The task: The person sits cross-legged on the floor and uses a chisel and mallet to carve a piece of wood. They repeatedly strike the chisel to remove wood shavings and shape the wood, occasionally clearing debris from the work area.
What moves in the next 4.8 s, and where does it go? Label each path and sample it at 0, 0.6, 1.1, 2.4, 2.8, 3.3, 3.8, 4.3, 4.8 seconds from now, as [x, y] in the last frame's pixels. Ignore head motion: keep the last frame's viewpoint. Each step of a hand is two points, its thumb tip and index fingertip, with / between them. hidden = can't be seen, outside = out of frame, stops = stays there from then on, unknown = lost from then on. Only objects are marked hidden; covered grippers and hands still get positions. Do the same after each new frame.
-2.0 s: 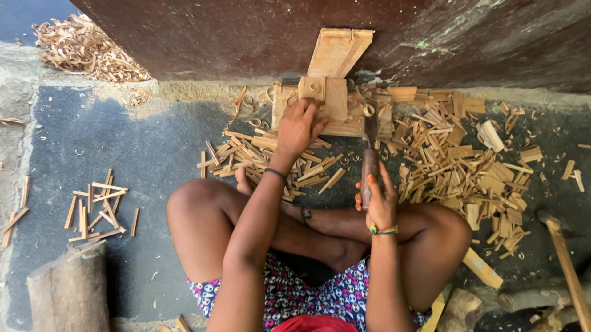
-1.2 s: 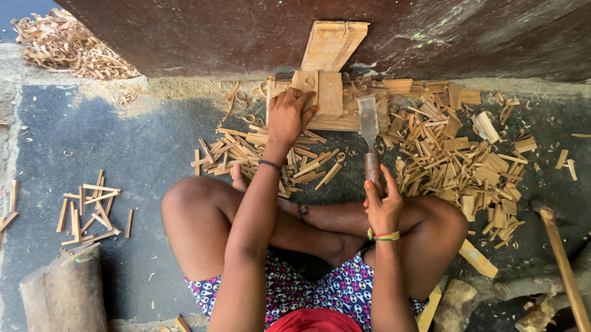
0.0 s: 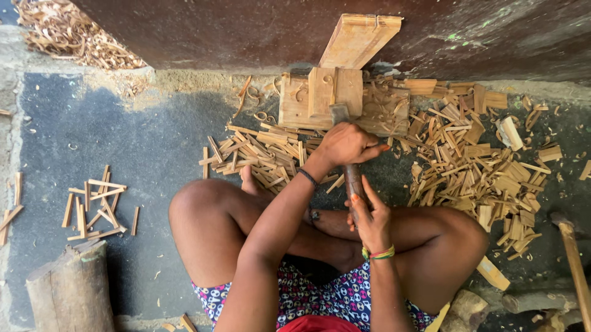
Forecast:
wide chisel with wooden handle: [349, 160] [346, 140] [344, 131] [363, 166] [358, 163] [359, 164] [358, 165] [352, 161] [347, 158]
left hand: [385, 150]/[370, 151] [382, 135]/[372, 132] [385, 114]/[380, 109] [399, 166]/[386, 157] [393, 160]/[380, 155] [394, 159]/[376, 155] [392, 159]/[377, 155] [388, 153]/[372, 151] [382, 152]/[363, 150]
right hand: [354, 197]/[362, 177] [343, 176]/[356, 155] [340, 156]/[353, 136] [366, 200]/[374, 179] [363, 197]/[369, 177] [364, 198]/[371, 178] [363, 197]/[370, 177] [358, 195]/[362, 176] [350, 191]/[356, 174]

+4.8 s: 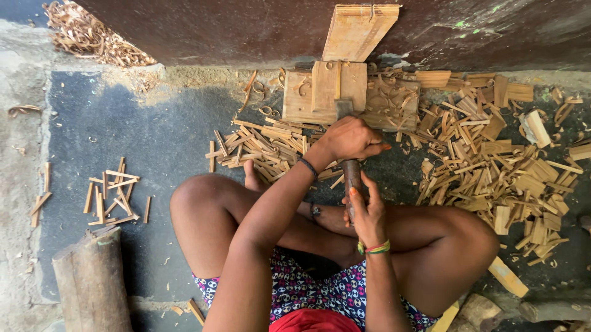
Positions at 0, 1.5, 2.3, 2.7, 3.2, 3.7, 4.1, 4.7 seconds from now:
wide chisel with wooden handle: [349, 157] [368, 136] [387, 161] [364, 166] [358, 163] [352, 147] [352, 124] [344, 120]
left hand: [385, 151]/[366, 149] [354, 125]/[347, 112] [343, 106]/[329, 83] [396, 165]/[389, 145] [390, 157]/[376, 154] [383, 135]/[371, 136] [385, 113]/[370, 114] [380, 105]/[369, 102]
right hand: [352, 191]/[359, 173] [366, 167]/[374, 155] [381, 196]/[398, 174] [367, 200]/[377, 177] [365, 199]/[372, 175] [354, 180]/[364, 158] [351, 157]/[363, 134] [342, 149]/[350, 128]

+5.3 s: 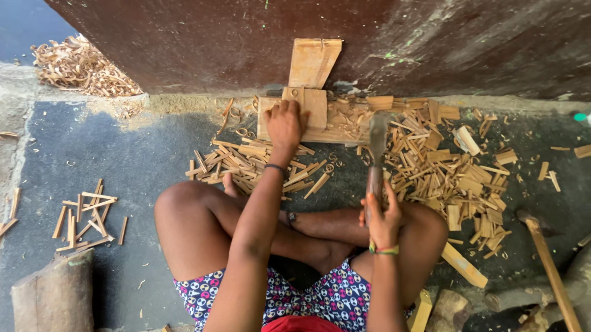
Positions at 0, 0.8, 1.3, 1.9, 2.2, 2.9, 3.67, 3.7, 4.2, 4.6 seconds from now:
wide chisel with wooden handle: [376, 166] [363, 175] [367, 172] [363, 169] [366, 173] [362, 176] [350, 172] [350, 172] [357, 180] [343, 171]
thin pale wooden strip: [302, 101] [72, 250] [46, 245] stops
thin brown wooden strip: hidden hidden hidden hidden [212, 151] [289, 124] [300, 103] [300, 103] [301, 108] [303, 108]
left hand: [307, 110]/[297, 108] [75, 245]/[56, 249] [175, 180]/[171, 174] [222, 159]/[219, 151] [216, 155]/[211, 151] [286, 131]/[276, 129] [295, 107]/[288, 101] [296, 110]/[288, 101] [299, 124]/[300, 111] [300, 122]/[299, 108]
right hand: [370, 196]/[382, 181] [359, 203]/[371, 191] [363, 198]/[374, 189] [359, 195]/[372, 186] [363, 199]/[374, 191] [361, 203]/[369, 194] [348, 196]/[361, 185] [347, 195]/[362, 183] [359, 210]/[367, 195] [351, 194]/[349, 187]

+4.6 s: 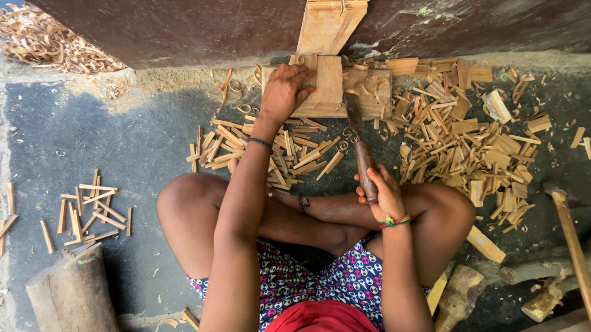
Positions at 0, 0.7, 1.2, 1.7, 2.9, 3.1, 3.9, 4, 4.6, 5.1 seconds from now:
wide chisel with wooden handle: [361, 144] [358, 150] [342, 146] [340, 144] [329, 117] [333, 110] [369, 146] [368, 145] [341, 142] [336, 119]
left hand: [313, 89]/[312, 73] [377, 146]/[379, 116] [372, 142]/[350, 138] [369, 139]/[342, 137] [364, 101]/[350, 105] [367, 97]/[356, 98] [321, 99]/[312, 76] [323, 101]/[313, 73] [370, 126]/[360, 123] [364, 96]/[358, 97]
right hand: [371, 170]/[367, 160] [361, 185]/[369, 162] [350, 175]/[354, 154] [348, 173]/[352, 152] [328, 145]/[340, 124] [329, 136]/[339, 116] [368, 173]/[377, 156] [367, 175]/[376, 157] [348, 173]/[352, 153] [345, 146]/[347, 129]

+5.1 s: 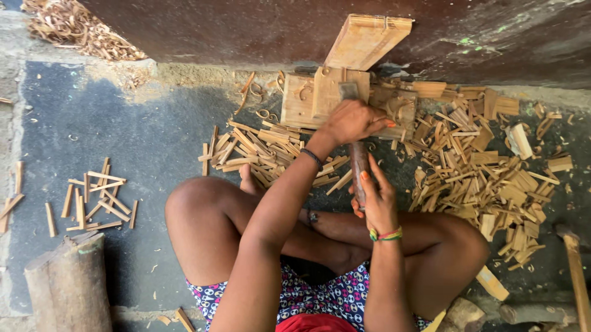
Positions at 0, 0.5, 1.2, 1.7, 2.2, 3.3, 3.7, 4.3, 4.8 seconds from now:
wide chisel with wooden handle: [356, 143] [353, 127] [388, 151] [373, 168] [389, 175] [360, 171] [361, 170] [359, 166] [351, 161]
thin brown wooden strip: [344, 77] [344, 83] [344, 93] [346, 92] [348, 90] stops
left hand: [390, 124]/[383, 122] [389, 108]/[376, 109] [342, 117]/[338, 95] [351, 113]/[349, 98] [349, 111]/[352, 80] [399, 165]/[382, 160] [399, 164]/[380, 159] [399, 158]/[369, 155] [391, 155]/[366, 149]
right hand: [363, 174]/[367, 154] [351, 156]/[362, 137] [384, 181]/[391, 162] [371, 198]/[381, 180] [384, 209]/[398, 189] [366, 209]/[374, 187] [366, 208]/[374, 186] [366, 203]/[370, 181] [352, 194]/[360, 173]

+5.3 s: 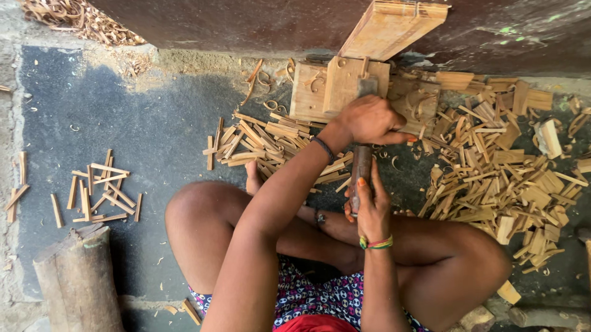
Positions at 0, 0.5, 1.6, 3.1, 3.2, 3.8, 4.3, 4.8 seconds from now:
wide chisel with wooden handle: [364, 144] [366, 129] [372, 172] [368, 166] [366, 166] [369, 151] [377, 131] [395, 148]
left hand: [407, 138]/[382, 132] [414, 122]/[399, 107] [413, 164]/[400, 157] [412, 158]/[388, 156] [409, 158]/[387, 155] [411, 146]/[396, 141] [427, 123]/[407, 116] [373, 130]/[371, 119]
right hand: [360, 179]/[372, 156] [365, 156]/[371, 134] [375, 209]/[383, 184] [365, 203]/[375, 179] [364, 203]/[374, 180] [365, 186]/[376, 163] [371, 165]/[382, 142] [397, 181]/[399, 161]

